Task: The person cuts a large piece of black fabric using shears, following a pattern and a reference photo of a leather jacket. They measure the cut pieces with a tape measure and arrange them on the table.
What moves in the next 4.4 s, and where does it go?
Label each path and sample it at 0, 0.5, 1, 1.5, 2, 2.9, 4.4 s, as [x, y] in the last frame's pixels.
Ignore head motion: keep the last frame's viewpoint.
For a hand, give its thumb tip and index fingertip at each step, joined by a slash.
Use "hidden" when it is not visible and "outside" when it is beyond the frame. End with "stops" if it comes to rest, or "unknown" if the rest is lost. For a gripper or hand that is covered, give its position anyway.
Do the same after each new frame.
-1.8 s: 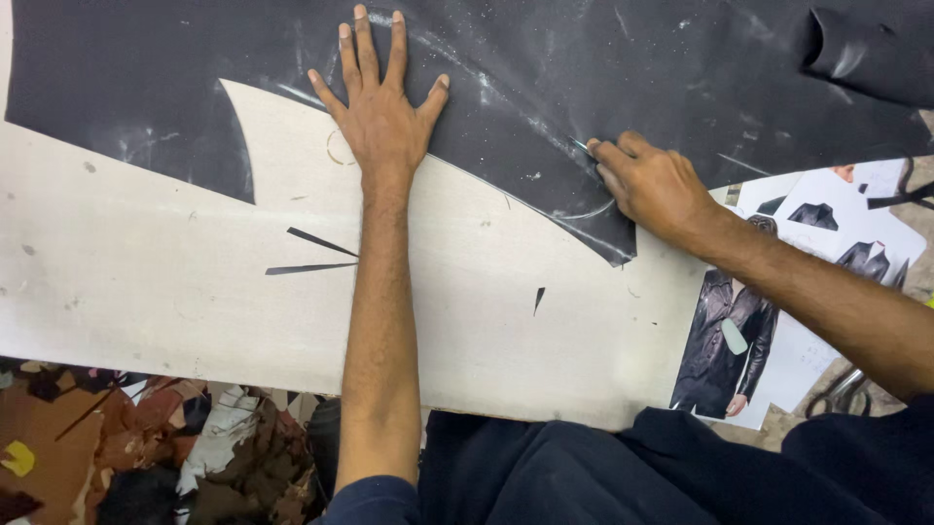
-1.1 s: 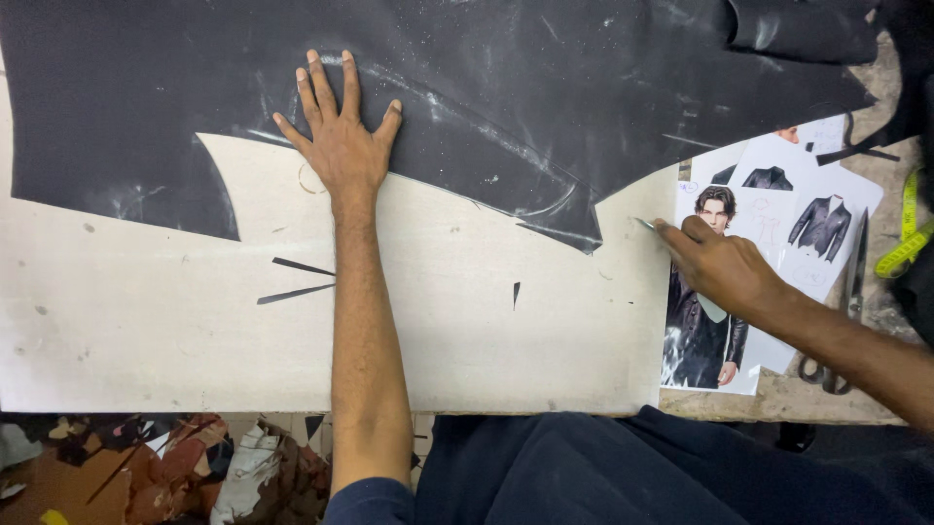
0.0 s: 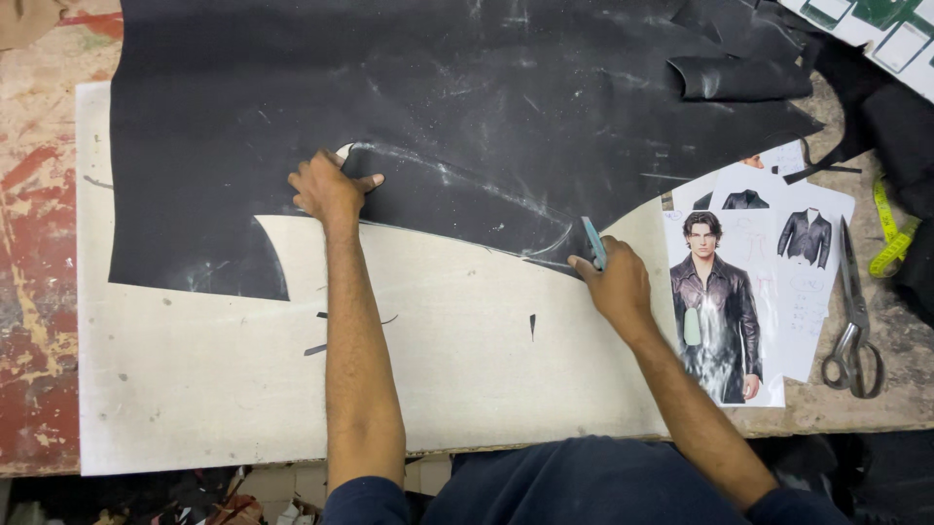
teal utility knife: [594, 242] [631, 243] [622, 221] [459, 136] [365, 126] [388, 140] [600, 390]
long curved black leather piece: [452, 198] [452, 201] [459, 200] [454, 206] [457, 213] [442, 213] [487, 357]
small pointed black leather scrap: [562, 252] [585, 257] [592, 256] [584, 267] [584, 267] [584, 267] hidden
left hand: [379, 182]/[339, 167] [370, 173]/[331, 150] [362, 173]/[341, 163] [359, 170]/[347, 160] [361, 179]/[348, 172] [352, 180]/[343, 176] [447, 443]/[446, 432]
right hand: [571, 261]/[596, 253] [603, 252]/[610, 251] [605, 235]/[620, 234] [483, 150]/[472, 136] [379, 129]/[368, 119] [417, 145]/[393, 133] [555, 424]/[561, 359]

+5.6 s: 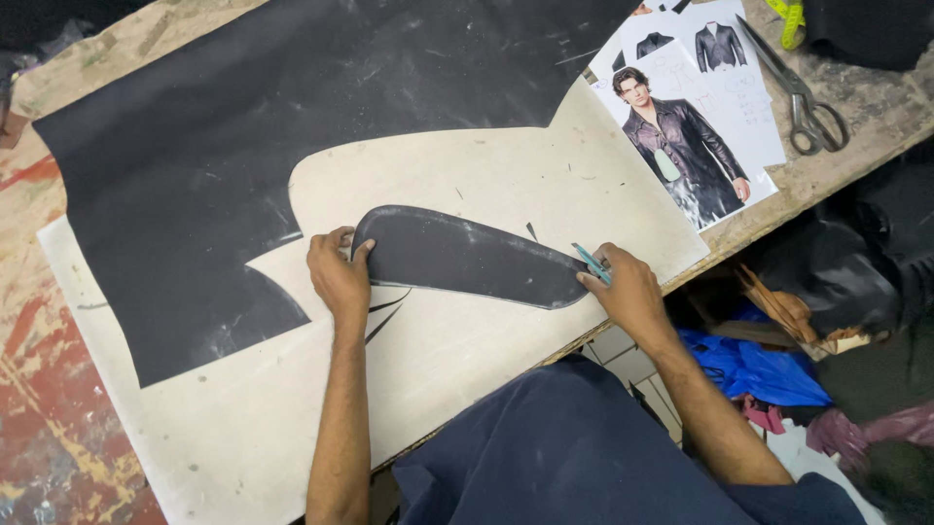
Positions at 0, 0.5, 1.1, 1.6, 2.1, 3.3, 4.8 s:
teal utility knife: [593, 264] [583, 268] [597, 269] [608, 263] [609, 270] [610, 298] [663, 195]
long curved black leather piece: [467, 257] [458, 255] [468, 257] [466, 257] [468, 255] [516, 227] [515, 213]
left hand: [371, 245]/[350, 233] [373, 243]/[353, 219] [357, 233]/[361, 209] [351, 234]/[355, 208] [367, 246]/[340, 211] [411, 164]/[403, 141] [424, 158]/[403, 132]
right hand: [579, 277]/[597, 263] [571, 280]/[589, 265] [580, 270]/[596, 259] [589, 265]/[587, 270] [587, 276]/[588, 272] [598, 310]/[596, 272] [651, 204]/[656, 185]

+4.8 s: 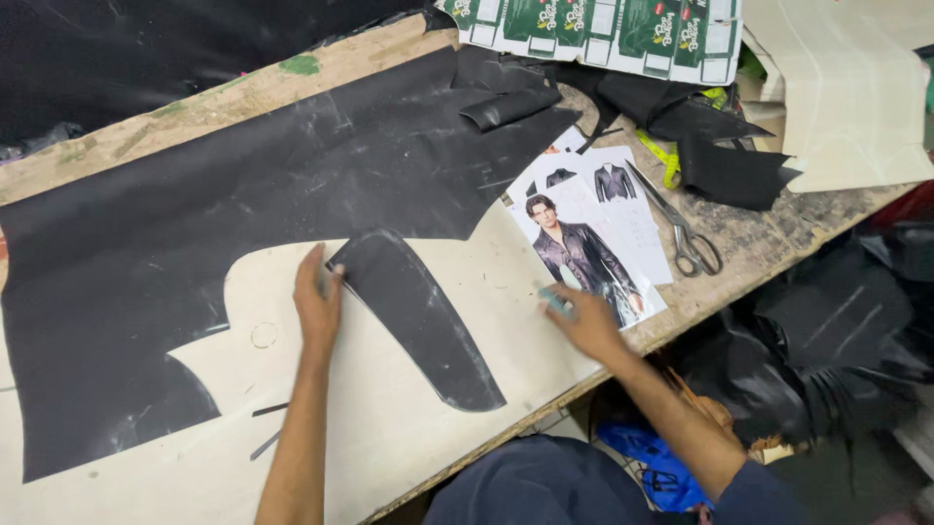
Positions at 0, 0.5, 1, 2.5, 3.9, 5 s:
teal utility knife: [556, 302] [589, 68] [572, 27] [578, 479] [552, 446] [351, 317]
long curved black leather piece: [420, 318] [416, 281] [436, 341] stops
green printed cardboard pattern: [598, 26] [598, 26] [605, 22] [471, 287] [468, 271] [485, 281]
left hand: [339, 268]/[321, 245] [391, 260]/[389, 244] [431, 233]/[423, 212] [338, 291]/[327, 268] [330, 281]/[311, 263] [334, 294]/[323, 279]
right hand: [545, 310]/[550, 292] [598, 67]/[590, 52] [589, 18]/[587, 22] [527, 479]/[551, 467] [526, 444]/[530, 418] [344, 327]/[335, 310]

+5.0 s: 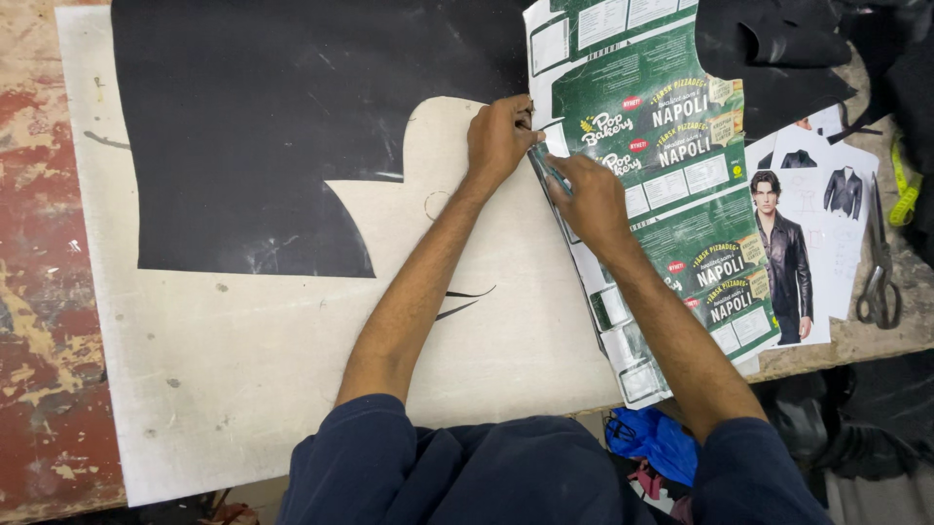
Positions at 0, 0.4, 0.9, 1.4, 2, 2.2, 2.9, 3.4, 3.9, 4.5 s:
teal utility knife: [553, 172] [555, 178] [564, 222] [589, 260] [671, 391] [691, 383] [763, 310] [815, 281] [809, 264] [809, 264]
long curved black leather piece: [617, 236] [617, 236] [617, 236] [617, 236] [617, 236] [617, 236] [601, 225] [699, 251] [810, 164] [734, 178]
green printed cardboard pattern: [657, 182] [660, 180] [657, 180] [655, 163] outside outside outside stops
left hand: [543, 136]/[539, 111] [546, 133]/[538, 106] [542, 137]/[532, 111] [543, 124]/[535, 98] outside unknown
right hand: [550, 183]/[549, 159] [555, 194]/[555, 170] [568, 236]/[567, 212] [598, 278]/[594, 255] [757, 370]/[712, 350] [778, 381]/[732, 351] [827, 342]/[828, 328] [822, 279]/[849, 229] [740, 269]/[723, 258] [730, 286]/[721, 267]

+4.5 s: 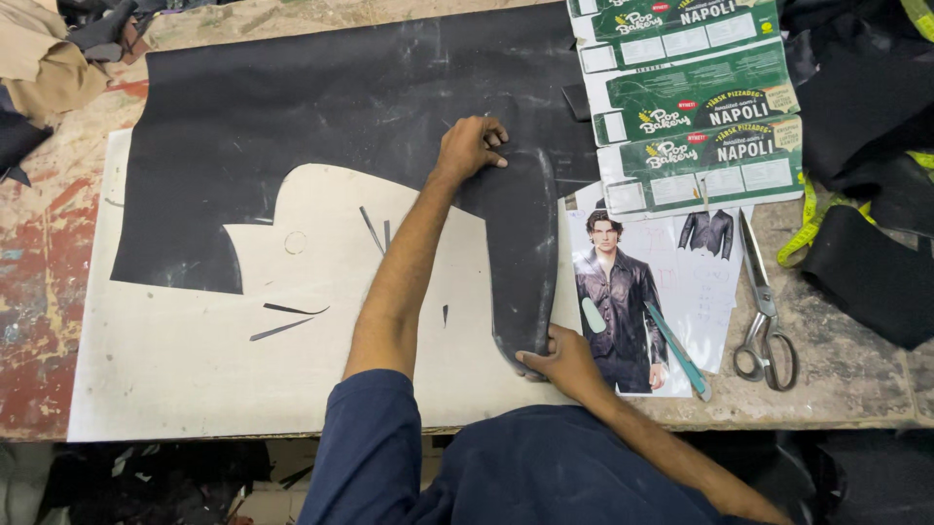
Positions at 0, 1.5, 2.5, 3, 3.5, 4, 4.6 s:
left hand: [502, 165]/[503, 139] [510, 139]/[507, 136] [527, 151]/[506, 136] [518, 116]/[503, 137] [533, 136]/[510, 146] [529, 144]/[515, 143] [502, 155]/[501, 145]
right hand: [521, 355]/[523, 338] [562, 347]/[552, 350] [571, 338]/[554, 366] [570, 336]/[550, 359] [547, 352]/[547, 373] [543, 358]/[555, 383] [553, 356]/[554, 387]

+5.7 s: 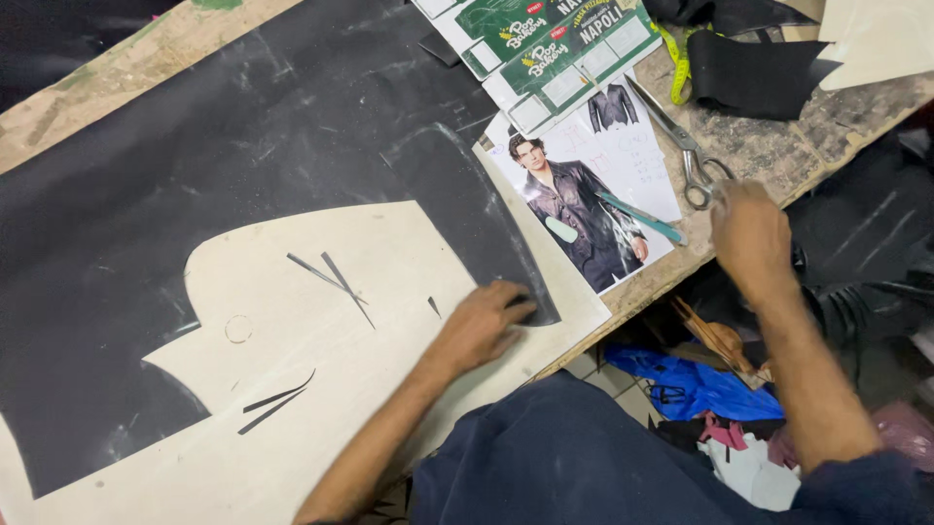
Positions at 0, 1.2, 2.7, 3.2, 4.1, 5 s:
large metal shears: [686, 146] [631, 423] [581, 365] stops
right hand: [711, 208]/[718, 191] [648, 483]/[664, 498] [596, 436]/[618, 447] [589, 432]/[608, 442] [584, 431]/[606, 443] [589, 440]/[610, 446]

